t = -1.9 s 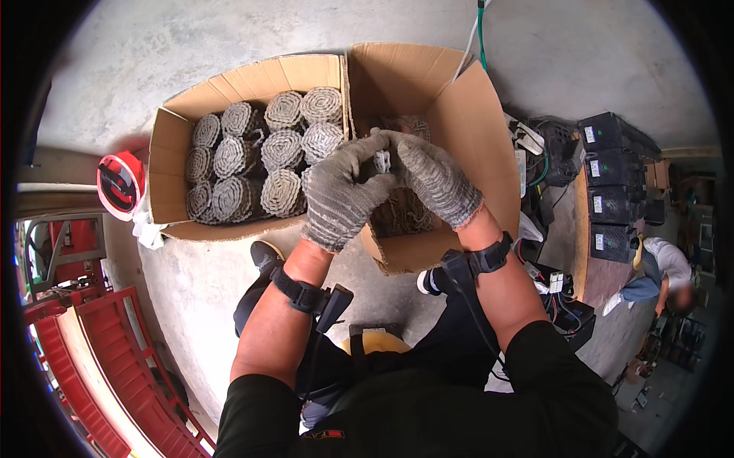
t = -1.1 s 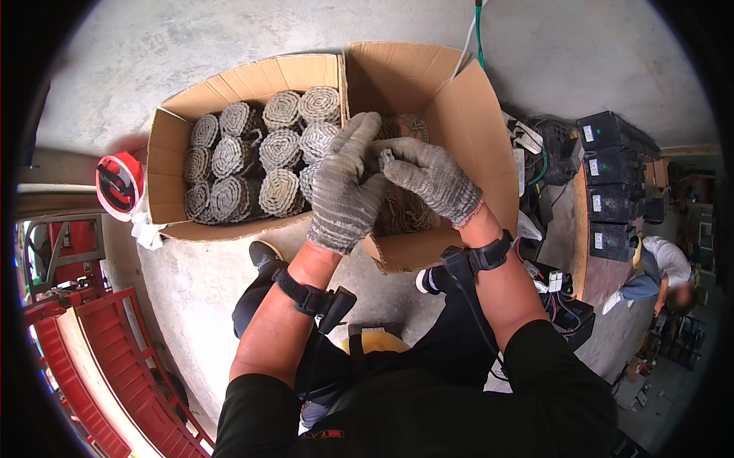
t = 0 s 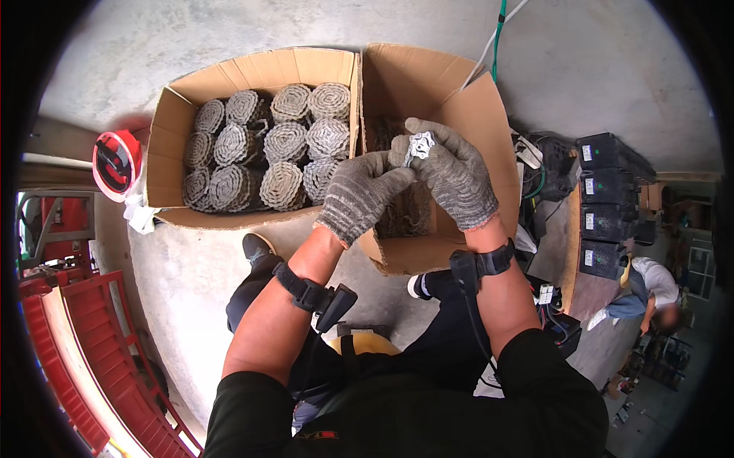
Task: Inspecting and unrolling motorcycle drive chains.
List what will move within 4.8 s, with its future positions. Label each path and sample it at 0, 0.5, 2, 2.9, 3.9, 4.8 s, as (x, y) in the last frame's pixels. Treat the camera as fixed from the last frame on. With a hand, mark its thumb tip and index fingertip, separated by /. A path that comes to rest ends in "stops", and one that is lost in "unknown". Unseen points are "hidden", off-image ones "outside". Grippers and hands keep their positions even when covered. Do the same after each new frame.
partly coiled metal drive chain: (421, 145) (414, 147) (379, 144) (414, 150) (413, 139) (452, 150)
left hand: (409, 175)/(409, 170) (396, 153)/(404, 175) (389, 165)/(387, 140) (424, 178)/(406, 117) (418, 167)/(406, 156) (427, 190)/(422, 150)
right hand: (430, 147)/(414, 127) (412, 157)/(411, 128) (400, 153)/(380, 140) (423, 157)/(415, 140) (422, 143)/(418, 114) (475, 161)/(471, 143)

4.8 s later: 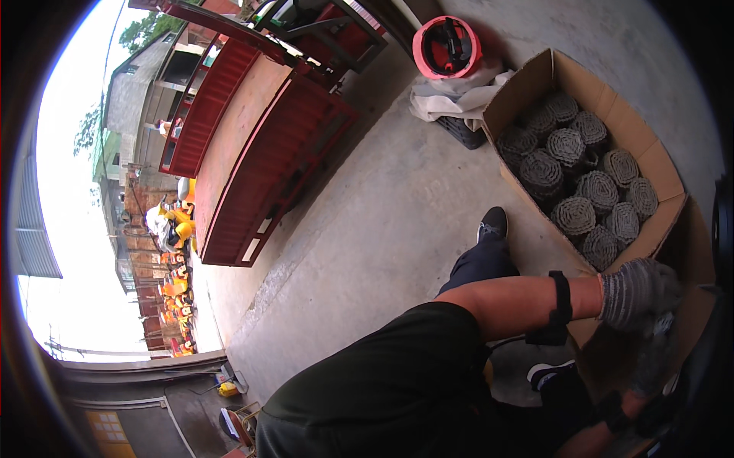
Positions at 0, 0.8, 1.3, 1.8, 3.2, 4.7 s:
partly coiled metal drive chain: (664, 322) (667, 311) (665, 304) (664, 307) hidden (655, 272)
left hand: (643, 333)/(665, 308) (652, 330)/(649, 320) (647, 328)/(651, 302) (648, 328)/(663, 295) (660, 324)/(671, 286) (660, 291)/(672, 254)
right hand: (659, 342)/(669, 328) (662, 313)/(679, 291) (661, 308)/(677, 285) (662, 335)/(670, 321) (670, 320)/(681, 305) (638, 294)/(654, 271)

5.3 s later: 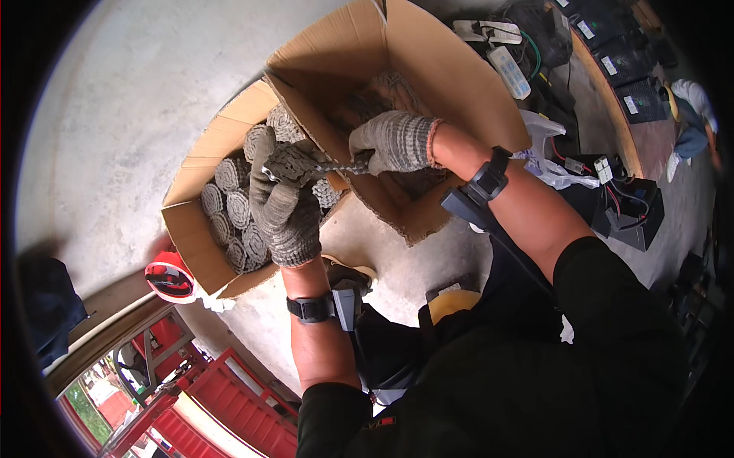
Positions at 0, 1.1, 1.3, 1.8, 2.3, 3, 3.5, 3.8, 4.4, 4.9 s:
partly coiled metal drive chain: (292, 165) (287, 151) (307, 146) (310, 153) (304, 160) (331, 177) (323, 169) (317, 176) (284, 155) (274, 154)
left hand: (286, 185)/(273, 133) (281, 158)/(261, 130) (317, 151)/(290, 120) (327, 166)/(289, 128) (304, 179)/(287, 131) (334, 203)/(331, 137) (329, 190)/(314, 130) (321, 201)/(307, 136) (265, 182)/(265, 123) (265, 182)/(257, 126)
right hand: (374, 169)/(361, 158) (372, 177)/(371, 167) (356, 175)/(344, 174) (342, 198)/(334, 169) (335, 191)/(338, 171) (363, 171)/(347, 169) (345, 136)/(335, 137) (369, 73)/(357, 71) (387, 102)/(382, 96) (395, 116)/(386, 116)

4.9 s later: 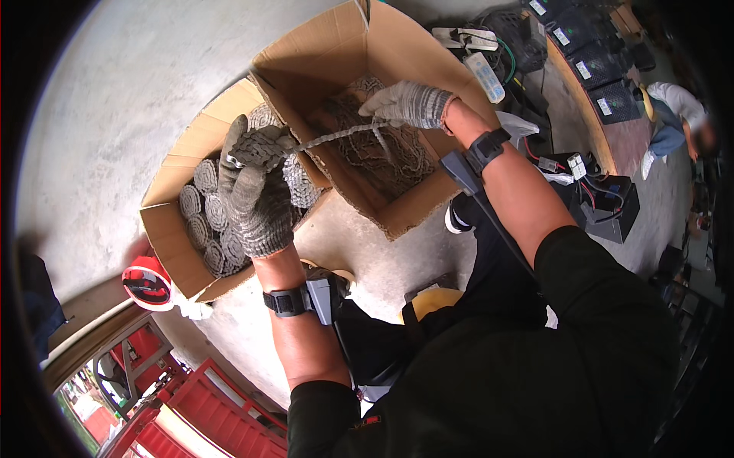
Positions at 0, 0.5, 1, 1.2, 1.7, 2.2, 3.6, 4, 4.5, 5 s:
partly coiled metal drive chain: (259, 148) (262, 145) (256, 149) (228, 166) (229, 168) (229, 166) (168, 239) (95, 338) hidden (306, 131)
left hand: (254, 170)/(245, 117) (256, 164)/(248, 117) (249, 165)/(241, 122) (215, 179)/(215, 137) (218, 181)/(215, 138) (215, 183)/(212, 140) (171, 206)/(134, 177) (71, 348)/(54, 286) unknown
right hand: (377, 115)/(367, 116) (388, 147)/(374, 147) (383, 145)/(379, 142) (372, 100)/(369, 103) (382, 95)/(375, 93) (395, 85)/(388, 80) (421, 67)/(419, 67) (420, 90)/(418, 89) (426, 97)/(430, 92) (336, 118)/(316, 106)

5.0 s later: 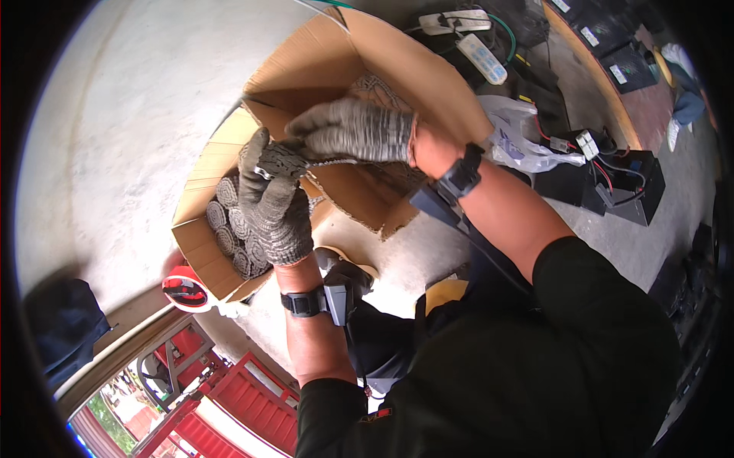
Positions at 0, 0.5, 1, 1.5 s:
left hand: (283, 178)/(264, 133) (284, 179)/(266, 147) (277, 182)/(274, 143) (277, 181)/(276, 142)
right hand: (305, 145)/(292, 135) (305, 186)/(307, 163) (314, 171)/(310, 161) (319, 165)/(313, 161)

